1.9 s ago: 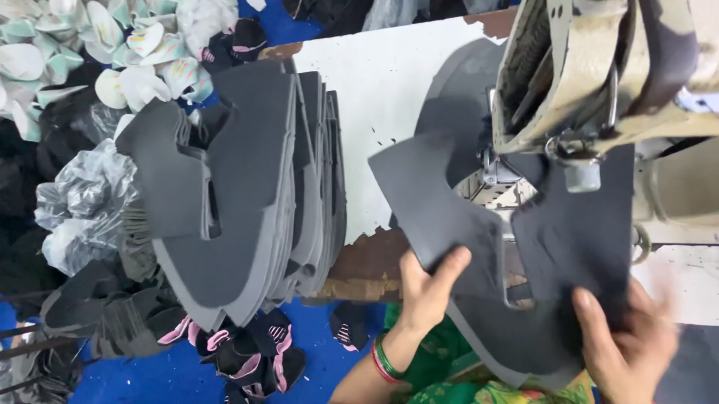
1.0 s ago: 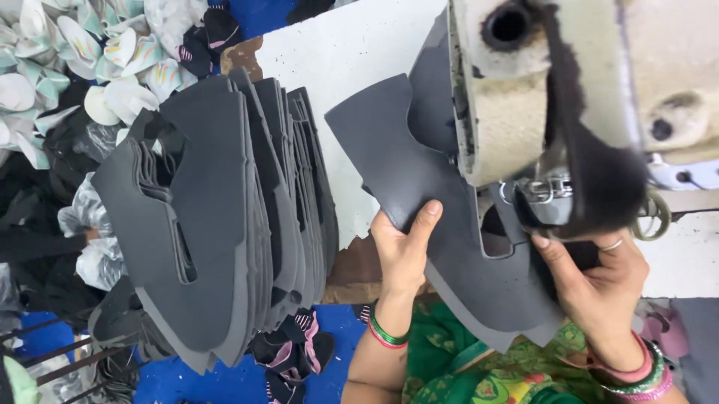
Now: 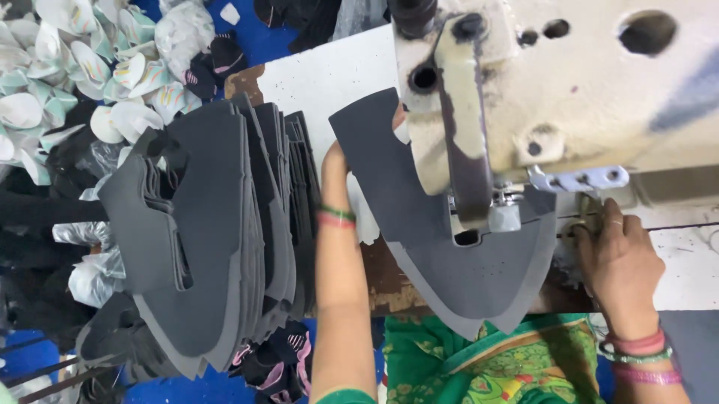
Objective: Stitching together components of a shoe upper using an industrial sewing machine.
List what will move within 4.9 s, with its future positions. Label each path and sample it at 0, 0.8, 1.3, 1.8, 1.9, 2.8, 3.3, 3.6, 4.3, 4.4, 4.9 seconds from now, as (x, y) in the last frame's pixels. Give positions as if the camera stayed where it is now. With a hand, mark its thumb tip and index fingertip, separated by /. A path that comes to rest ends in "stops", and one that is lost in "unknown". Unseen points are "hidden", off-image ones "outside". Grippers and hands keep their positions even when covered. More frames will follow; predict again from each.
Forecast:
brass-handled scissors: (588, 213) (562, 237) (595, 212) (595, 227) stops
dark grey shoe upper: (425, 44) outside (396, 30) hidden hidden hidden hidden hidden hidden hidden hidden
dark grey shoe upper: (455, 224) (455, 224) (455, 224) (447, 233) (449, 228) (438, 211) (433, 207) (429, 204) (445, 211) stops
left hand: (364, 134)/(372, 144) (419, 29)/outside (371, 150)/(338, 128) (439, 234)/(417, 203) (441, 233)/(419, 202) (424, 196)/(404, 167) (423, 170)/(424, 135) (431, 161)/(449, 130) (471, 253)/(440, 206) (468, 230)/(431, 194) (445, 217)/(415, 173)
right hand: (583, 230)/(609, 202) (583, 241)/(533, 234) (571, 244)/(599, 209) (507, 259)/(497, 226) (494, 266)/(464, 231) (485, 243)/(459, 212) (468, 237)/(451, 202) (458, 242)/(448, 207) (502, 231)/(455, 200) (511, 232)/(458, 200) (513, 233)/(459, 198)

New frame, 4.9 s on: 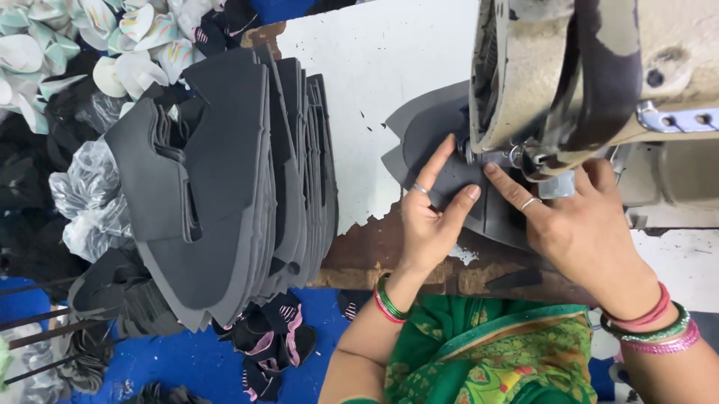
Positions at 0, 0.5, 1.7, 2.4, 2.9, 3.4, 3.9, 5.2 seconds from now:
dark grey shoe upper: (477, 180) (480, 188) (463, 170) (455, 140) (454, 131) stops
dark grey shoe upper: hidden hidden hidden hidden hidden hidden (134, 222) (480, 367)
left hand: (473, 188)/(448, 139) (459, 167)/(466, 106) (447, 141)/(452, 127) (446, 105)/(452, 90) (445, 92)/(452, 78) (185, 251)/(148, 238) (175, 233)/(67, 250) (412, 378)/(402, 348)
right hand: (540, 211)/(491, 169) (502, 205)/(485, 168) (505, 233)/(483, 198) (507, 201)/(487, 173) (512, 199)/(510, 173) (511, 276)/(511, 265) (518, 275)/(516, 265) (548, 346)/(539, 324)

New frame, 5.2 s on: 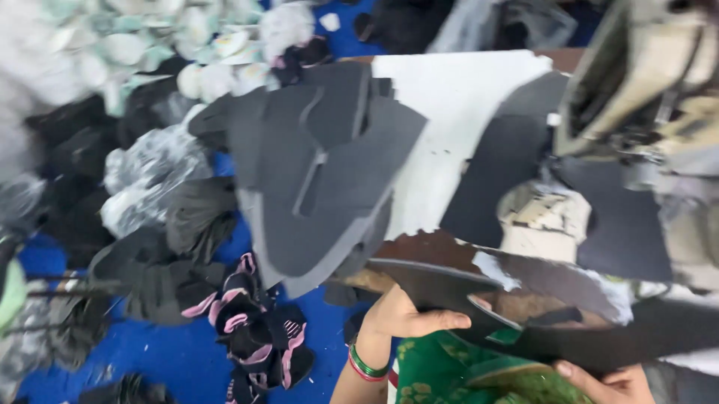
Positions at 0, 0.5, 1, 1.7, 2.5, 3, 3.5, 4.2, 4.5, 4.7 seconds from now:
brass-handled scissors: hidden hidden hidden hidden (645, 227) (645, 239) (659, 232) (653, 217) (651, 203) (699, 135)
dark grey shoe upper: (534, 151) (534, 151) (534, 151) (534, 151) hidden hidden outside (521, 22) hidden hidden
dark grey shoe upper: (528, 331) (568, 260) (544, 221) (531, 208) (541, 185) (541, 185) (541, 185) (541, 185) (535, 176) (529, 186)
left hand: (471, 323)/(465, 296) (502, 238)/(497, 223) (505, 193)/(495, 183) (499, 178)/(490, 170) (473, 131)/(467, 129) (493, 62)/(500, 47) (536, 66)/(547, 49) (468, 68)/(454, 49) (488, 172)/(465, 133) (504, 183)/(478, 147)
right hand: (567, 364)/(560, 342) (594, 288)/(624, 251) (594, 226)/(608, 211) (589, 223)/(600, 210) (619, 263)/(645, 228) (637, 263)/(629, 252) (673, 259)/(619, 243) (616, 257)/(640, 227) (635, 230)/(653, 227) (604, 227)/(615, 195)

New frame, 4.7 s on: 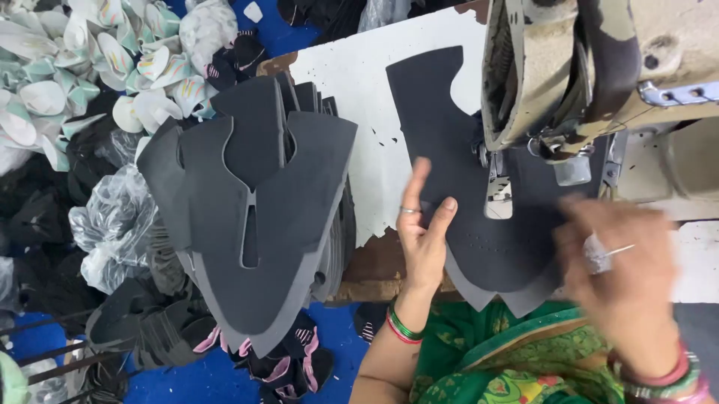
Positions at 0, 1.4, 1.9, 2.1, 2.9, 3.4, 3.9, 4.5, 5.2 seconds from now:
dark grey shoe upper: (483, 196) (471, 193) (460, 198) (476, 195) (499, 184) (501, 183) (502, 192) (482, 192) (477, 185)
left hand: (454, 202)/(420, 163) (466, 162)/(452, 131) (464, 144)/(476, 125) (479, 137)/(498, 97) (494, 208)/(465, 176) (484, 195)/(462, 154) (476, 170)/(472, 110) (467, 174)/(467, 161) (464, 153)/(470, 139)
right hand: (568, 235)/(570, 205) (515, 224)/(510, 208) (501, 232)/(495, 202) (512, 229)/(498, 197) (529, 213)/(516, 186) (543, 214)/(507, 178) (511, 215)/(508, 183) (505, 260)/(509, 219) (524, 242)/(500, 205)

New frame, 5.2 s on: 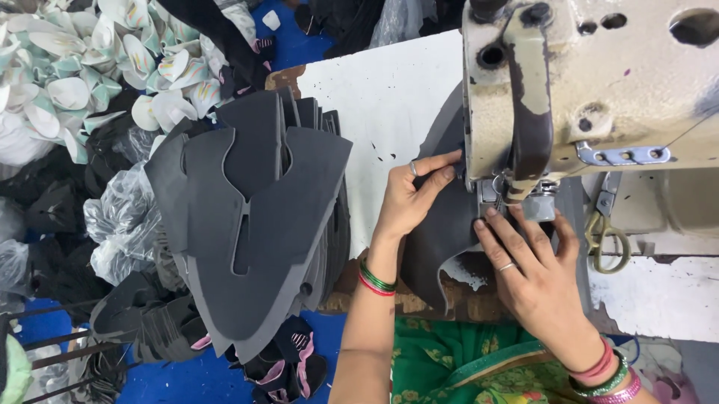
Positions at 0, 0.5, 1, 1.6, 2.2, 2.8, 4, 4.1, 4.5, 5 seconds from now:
dark grey shoe upper: (461, 202) (450, 178) (446, 163) (423, 192) stops
dark grey shoe upper: (252, 233) (252, 233) (252, 233) (252, 233) (252, 233) (252, 233) (252, 233) (252, 233) (252, 233) (234, 224)
left hand: (450, 170)/(457, 157) (444, 147)/(453, 133) (441, 125)/(448, 111) (487, 322)/(482, 314) (505, 326)/(510, 303) (506, 305)/(504, 297) (503, 297)/(498, 285) (506, 297)/(497, 287) (501, 303)/(505, 286) (183, 263)/(136, 259)
right hand: (502, 261)/(479, 223) (510, 252)/(477, 210) (511, 231)/(496, 203) (524, 307)/(526, 295) (523, 309)/(530, 303) (549, 285)/(552, 277) (540, 264)/(546, 251) (541, 261)/(555, 248) (561, 258)/(564, 252) (601, 241)/(604, 229)

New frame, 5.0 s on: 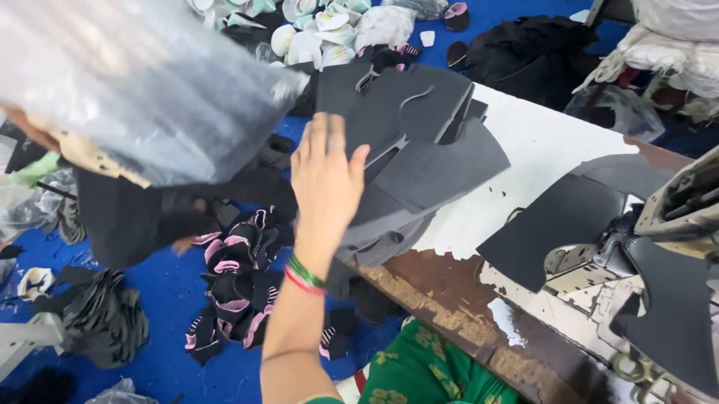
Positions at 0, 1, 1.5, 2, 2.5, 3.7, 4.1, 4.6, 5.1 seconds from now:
brass-handled scissors: (635, 370) (635, 370) hidden hidden hidden (664, 372) outside (637, 358) (641, 386)
dark grey shoe upper: (607, 219) (607, 219) (607, 219) (607, 219) (607, 219) (628, 153) (656, 157) outside (656, 107)
dark grey shoe upper: (388, 157) (513, 350) (583, 364) (555, 330) (559, 321) (558, 296) stops
left hand: (370, 152)/(345, 124) (442, 338)/(445, 316) (548, 318)/(545, 302) (550, 270)/(542, 257) (552, 265)/(542, 250) (529, 211)/(529, 195) (591, 199)/(585, 183) (594, 205)/(597, 187) (598, 144)/(590, 109)

